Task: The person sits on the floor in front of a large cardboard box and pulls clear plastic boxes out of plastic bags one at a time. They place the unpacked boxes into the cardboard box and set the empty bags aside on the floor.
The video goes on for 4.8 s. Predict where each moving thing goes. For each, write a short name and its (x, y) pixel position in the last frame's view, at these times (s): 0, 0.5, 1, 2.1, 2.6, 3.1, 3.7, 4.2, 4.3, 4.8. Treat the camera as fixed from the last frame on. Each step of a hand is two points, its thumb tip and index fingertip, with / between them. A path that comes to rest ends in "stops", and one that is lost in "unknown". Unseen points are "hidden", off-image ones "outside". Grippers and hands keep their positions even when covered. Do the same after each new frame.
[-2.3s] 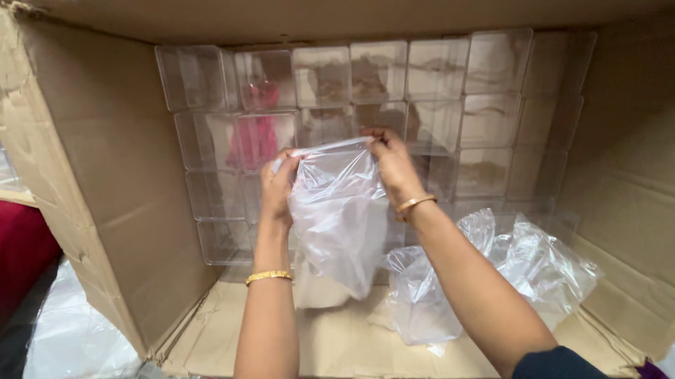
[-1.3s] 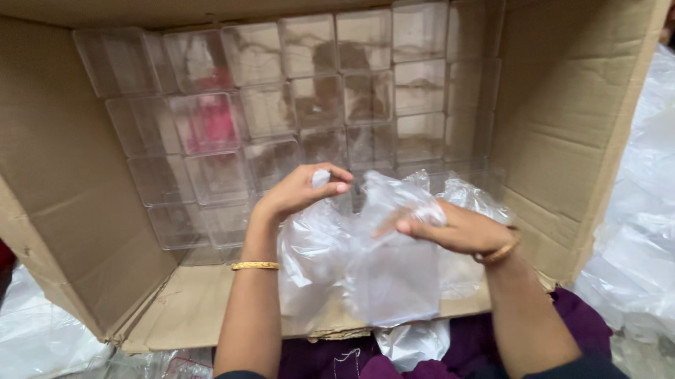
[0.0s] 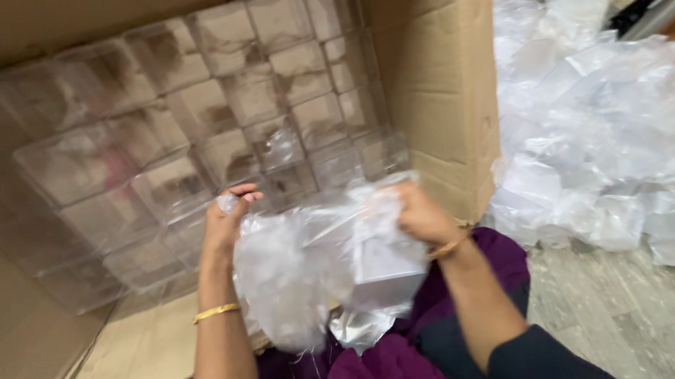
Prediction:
bunch of clear plastic bags: (276, 279) (285, 272) (365, 264) (357, 259) (336, 247) (315, 256) (327, 241) (310, 239) (300, 239) (333, 235)
clear box in plastic bag: (385, 258) (494, 261) (635, 122) hidden hidden hidden hidden hidden hidden hidden
clear box in plastic bag: (332, 242) (402, 226) (581, 110) hidden hidden hidden hidden hidden hidden hidden
clear box in plastic bag: (369, 216) (463, 210) (648, 90) hidden hidden hidden hidden hidden hidden hidden
left hand: (252, 196)/(254, 185) (293, 226)/(298, 218) (345, 218)/(351, 219) (339, 217)/(347, 219) (319, 216)/(326, 212) (310, 225)/(315, 220) (326, 224)/(329, 217) (284, 200)/(286, 189) (277, 187)/(277, 178) (313, 193)/(303, 196)
right hand: (386, 217)/(367, 212) (541, 215)/(521, 196) outside (547, 47)/(566, 25) (375, 190)/(377, 164) (368, 213)/(362, 191) (360, 210)/(361, 190) (359, 227)/(356, 219) (360, 228)/(356, 220) (358, 192)/(356, 188)

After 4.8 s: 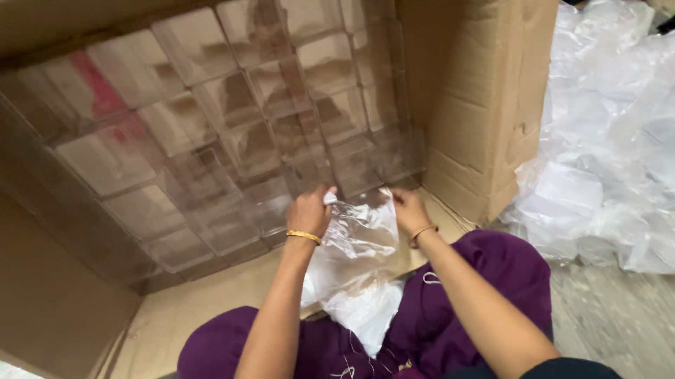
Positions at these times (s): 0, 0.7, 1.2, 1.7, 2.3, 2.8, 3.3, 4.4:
bunch of clear plastic bags: (353, 237) (360, 234) (365, 238) (346, 246) (338, 250) (348, 289) (340, 274) (364, 279)
clear plastic box: (356, 168) (356, 168) (356, 168) (355, 158) (374, 176) (361, 180) (400, 226) (394, 194)
clear plastic bag: hidden hidden (370, 211) (370, 182) (379, 170) (374, 210) (394, 226) (394, 150)
left hand: (335, 192)/(325, 195) (337, 174)/(340, 173) (321, 161)/(336, 171) (331, 170)/(321, 147) (342, 165)/(350, 165) (315, 149)/(320, 154) (318, 153)/(338, 165) (368, 207)/(370, 173)
right hand: (379, 195)/(378, 191) (359, 182)/(355, 181) (388, 139)/(382, 158) (384, 153)/(370, 135) (378, 157)/(364, 161) (372, 165)/(355, 174) (389, 183)/(371, 200) (441, 120)/(427, 129)

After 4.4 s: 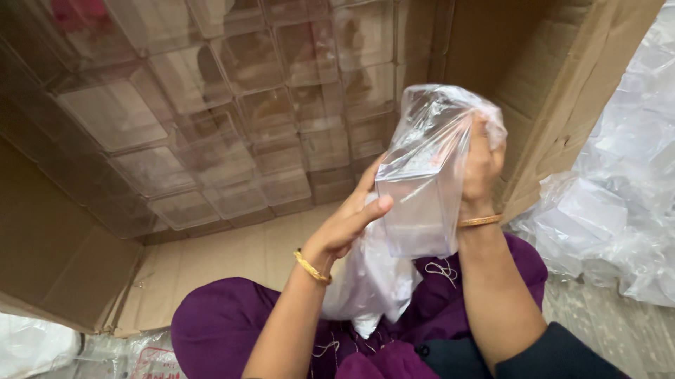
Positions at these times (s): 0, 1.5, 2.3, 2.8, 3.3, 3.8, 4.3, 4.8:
bunch of clear plastic bags: (369, 274) (347, 286) (343, 282) (421, 280) (425, 273) (395, 261) (389, 269) (381, 244)
clear plastic box: (420, 200) (382, 205) (403, 176) outside outside hidden hidden hidden
clear plastic bag: (432, 158) (394, 182) (407, 176) outside outside hidden hidden hidden
clear plastic box: hidden hidden hidden (424, 143) (424, 143) (424, 143) (424, 143) (411, 131)
left hand: (386, 204)/(391, 164) (362, 183)/(374, 160) (396, 210)/(363, 157) (421, 196)/(432, 188) (428, 194)/(442, 190) (391, 181)/(390, 181) (358, 195)/(359, 199) (382, 159)/(377, 144)
right hand: (478, 120)/(461, 126) (389, 255)/(412, 150) (395, 221)/(404, 165) (667, 227)/outside (512, 197)/(516, 173) (426, 188)/(419, 182) (445, 193)/(441, 219) (441, 147)/(439, 114)

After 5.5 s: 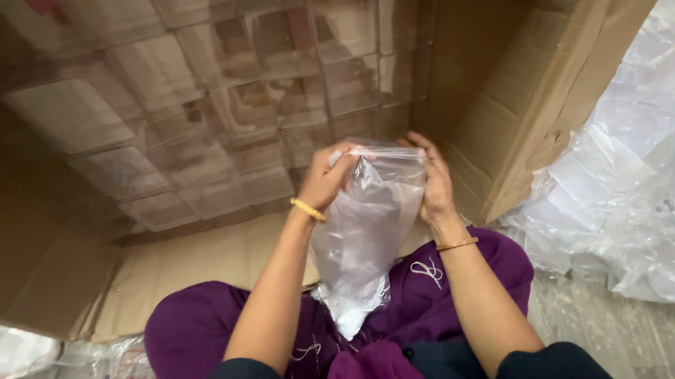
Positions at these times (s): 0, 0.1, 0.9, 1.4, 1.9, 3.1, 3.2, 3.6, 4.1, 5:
bunch of clear plastic bags: (359, 232) (352, 241) (297, 260) (284, 252) (264, 239) (194, 222) (187, 223) (205, 236) (230, 312) (269, 224)
clear plastic box: (388, 174) (373, 177) (363, 224) (337, 267) (338, 196) stops
clear plastic box: hidden hidden hidden hidden hidden (202, 144) (194, 138) (229, 150) (281, 254) (397, 156)
left hand: (356, 155)/(367, 154) (348, 165)/(360, 167) (320, 173)/(312, 183) (298, 151)/(298, 164) (200, 136)/(252, 137) (162, 157)/(145, 145) (162, 164)/(138, 133) (171, 139)/(183, 134) (230, 127)/(238, 134) (212, 139)/(255, 139)
right hand: (420, 155)/(411, 139) (405, 158)/(388, 144) (351, 202)/(333, 199) (331, 217)/(322, 233) (300, 153)/(303, 125) (239, 116)/(231, 111) (239, 116)/(223, 99) (259, 111)/(247, 102) (283, 159)/(240, 194) (301, 174)/(299, 148)

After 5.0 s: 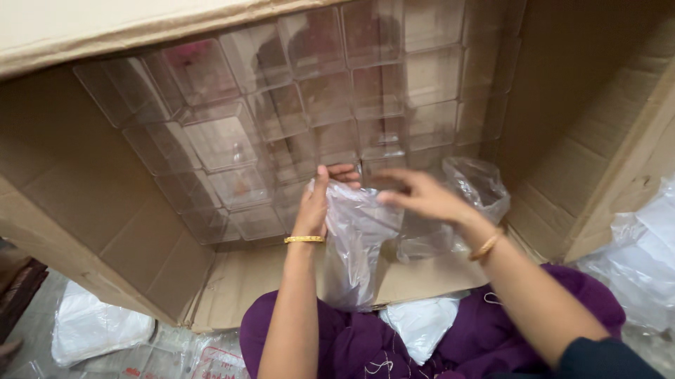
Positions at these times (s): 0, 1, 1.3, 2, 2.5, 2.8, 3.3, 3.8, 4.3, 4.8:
bunch of clear plastic bags: (356, 242) (373, 237) (386, 240) (363, 271) (355, 259) (360, 271) (340, 274) (354, 283) (350, 261) (344, 249)
clear plastic box: hidden hidden hidden (349, 208) (348, 207) (369, 217) (395, 226) (400, 220) (408, 199) (408, 199)
left hand: (321, 166)/(349, 168) (357, 178)/(357, 177) (342, 188)/(351, 189) (331, 224)/(326, 205) (329, 215)/(323, 196) (342, 199)/(347, 196) (346, 175)/(349, 180) (346, 178)/(345, 171) (327, 168)/(352, 163) (323, 175)/(332, 172)
right hand: (387, 200)/(383, 178) (394, 176)/(392, 174) (397, 179)/(393, 197) (387, 207)/(383, 201) (381, 200)/(367, 184) (393, 191)/(379, 194) (410, 186)/(373, 205) (410, 165)/(400, 181) (399, 168)/(406, 140) (359, 178)/(357, 172)

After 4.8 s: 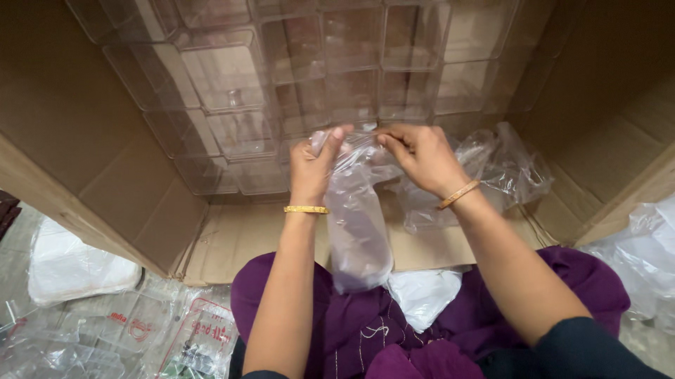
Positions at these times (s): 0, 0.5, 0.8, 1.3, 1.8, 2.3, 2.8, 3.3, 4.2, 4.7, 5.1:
bunch of clear plastic bags: (356, 216) (316, 176) (257, 129) (275, 160) (340, 226) (367, 206) (379, 193) (375, 190) (329, 191) (283, 198) (273, 183)
clear plastic box: (221, 74) (221, 74) (228, 66) (275, 96) (378, 156) (439, 148) (527, 145) stops
left hand: (341, 131)/(350, 129) (250, 120)/(244, 126) (190, 86)/(178, 42) (206, 58)/(220, 61) (326, 80)/(326, 88) (364, 128)/(366, 113) (385, 133)/(404, 124) (368, 135)/(380, 126) (273, 126)/(300, 145) (220, 135)/(215, 114) (224, 123)/(219, 109)
right hand: (382, 139)/(380, 132) (371, 82)/(364, 85) (276, 48)/(258, 33) (313, 51)/(302, 32) (407, 93)/(356, 111) (497, 112)/(477, 121) (488, 145)/(550, 113) (418, 153)/(411, 139) (383, 124)/(375, 167) (296, 113)/(288, 111) (292, 116)/(271, 103)

